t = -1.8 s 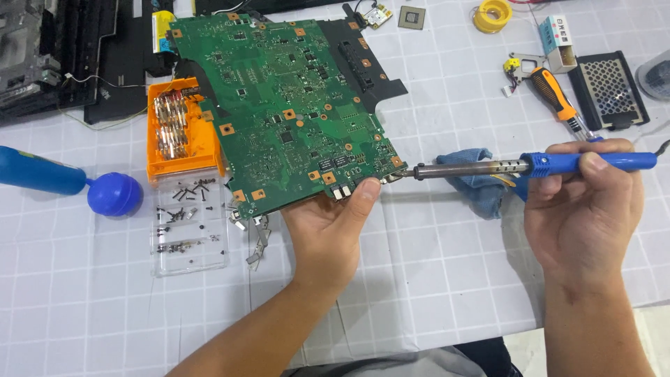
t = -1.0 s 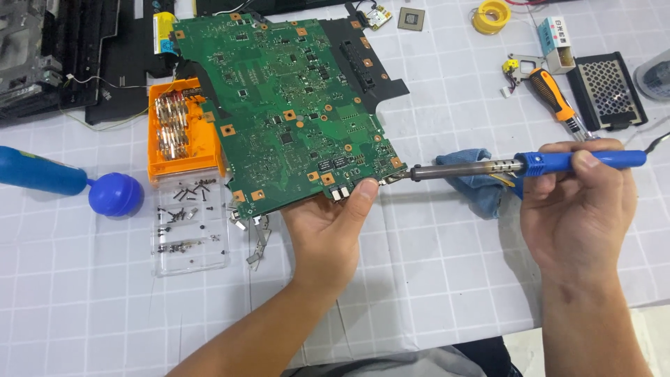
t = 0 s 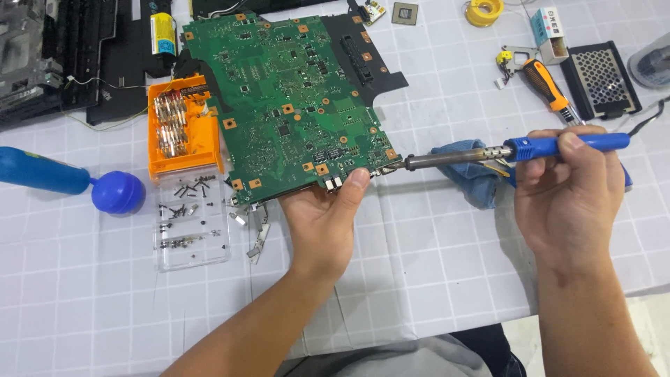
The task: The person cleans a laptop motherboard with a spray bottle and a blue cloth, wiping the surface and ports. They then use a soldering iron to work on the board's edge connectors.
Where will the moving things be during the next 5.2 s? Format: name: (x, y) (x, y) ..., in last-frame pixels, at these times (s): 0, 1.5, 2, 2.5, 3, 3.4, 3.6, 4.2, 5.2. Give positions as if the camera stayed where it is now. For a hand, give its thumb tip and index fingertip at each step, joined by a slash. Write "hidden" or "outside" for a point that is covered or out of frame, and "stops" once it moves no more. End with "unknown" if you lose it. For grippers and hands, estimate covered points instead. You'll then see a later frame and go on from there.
blue-handled soldering iron: (508, 151) (510, 153) (516, 152) (514, 154) (516, 153) (516, 154) (515, 155) (516, 156) (521, 158)
left hand: (361, 173)/(313, 130) (363, 173)/(319, 129) stops
right hand: (564, 140)/(566, 146) (567, 140)/(569, 145) (570, 138)/(572, 145) (571, 142)/(573, 148) (571, 143)/(575, 150) (573, 144)/(577, 151) (570, 145)/(575, 153) (570, 144)/(575, 152) (576, 146)/(580, 157)

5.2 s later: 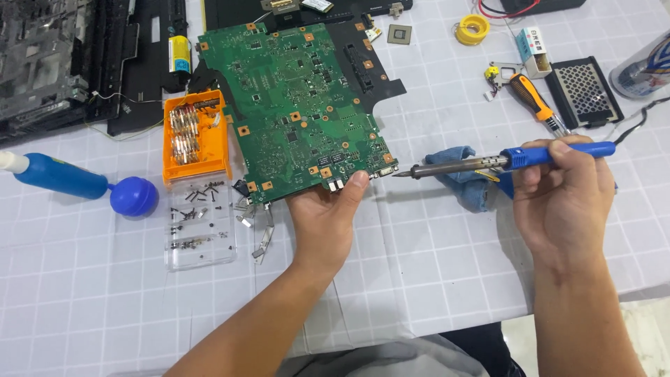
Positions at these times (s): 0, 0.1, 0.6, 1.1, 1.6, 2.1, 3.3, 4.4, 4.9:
green laptop motherboard: (298, 110) (298, 108) (303, 100) (305, 96) stops
left hand: (361, 176)/(323, 136) (361, 175)/(323, 138) (367, 178)/(340, 140) (368, 181)/(341, 144) (368, 182)/(344, 147) (369, 183)/(346, 148) (369, 184)/(344, 149) (371, 185)/(348, 150) (366, 183)/(333, 142)

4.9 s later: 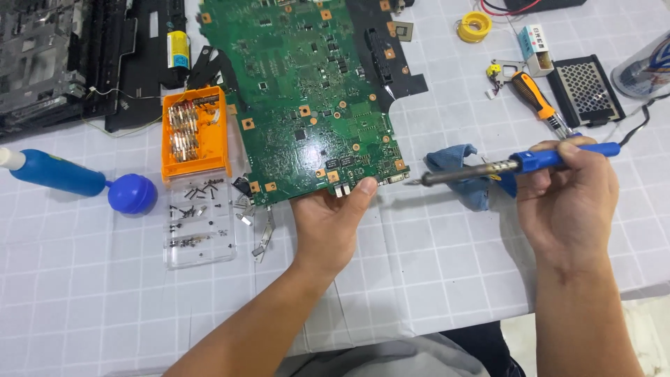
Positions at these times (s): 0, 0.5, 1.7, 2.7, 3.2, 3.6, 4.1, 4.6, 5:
green laptop motherboard: (308, 92) (280, 91) (302, 88) (300, 90) (299, 93) (304, 91) (316, 56) (313, 34) (314, 20)
blue-handled soldering iron: (514, 163) (603, 161) (619, 176) (619, 173) (620, 174) (620, 171) (629, 170) (625, 170) (618, 169)
left hand: (369, 181)/(336, 139) (337, 139)/(283, 96) (411, 151)/(325, 108) (408, 155)/(322, 106) (405, 155)/(333, 107) (403, 156)/(317, 105) (413, 167)/(339, 98) (415, 176)/(344, 108) (418, 184)/(363, 116)
right hand: (562, 149)/(568, 159) outside/(668, 159) outside outside outside outside outside outside outside

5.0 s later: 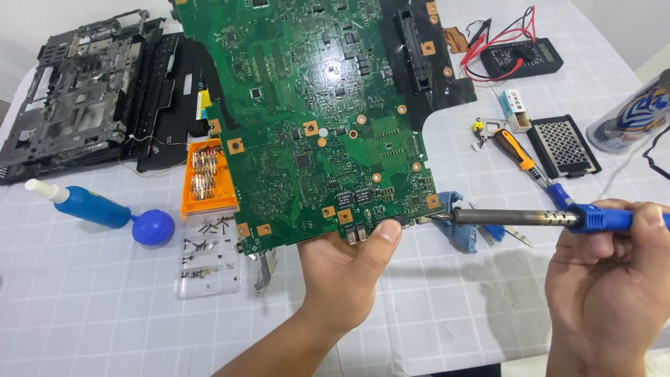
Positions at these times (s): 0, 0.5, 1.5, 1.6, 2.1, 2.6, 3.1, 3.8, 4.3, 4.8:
green laptop motherboard: (313, 103) (310, 104) (317, 109) (317, 110) (321, 113) (318, 111) (319, 113) (304, 128) (313, 147) (362, 153)
blue-handled soldering iron: (572, 218) (566, 219) (553, 219) (554, 219) (552, 223) (550, 222) (554, 220) (572, 214) (588, 219) outside
left hand: (393, 225)/(350, 170) (391, 226)/(354, 175) (388, 230)/(357, 182) (388, 231)/(355, 183) (392, 235)/(371, 194) (390, 235)/(367, 190) (390, 236)/(379, 203) (373, 211)/(311, 157) (360, 198)/(321, 155) (380, 219)/(345, 171)
right hand: (650, 210)/(628, 228) (635, 208)/(617, 223) (615, 207)/(600, 228) (614, 207)/(605, 231) (617, 209)/(601, 229) (615, 210)/(596, 231) (617, 209)/(601, 223) (627, 209)/(623, 231) (640, 213)/(633, 228) outside

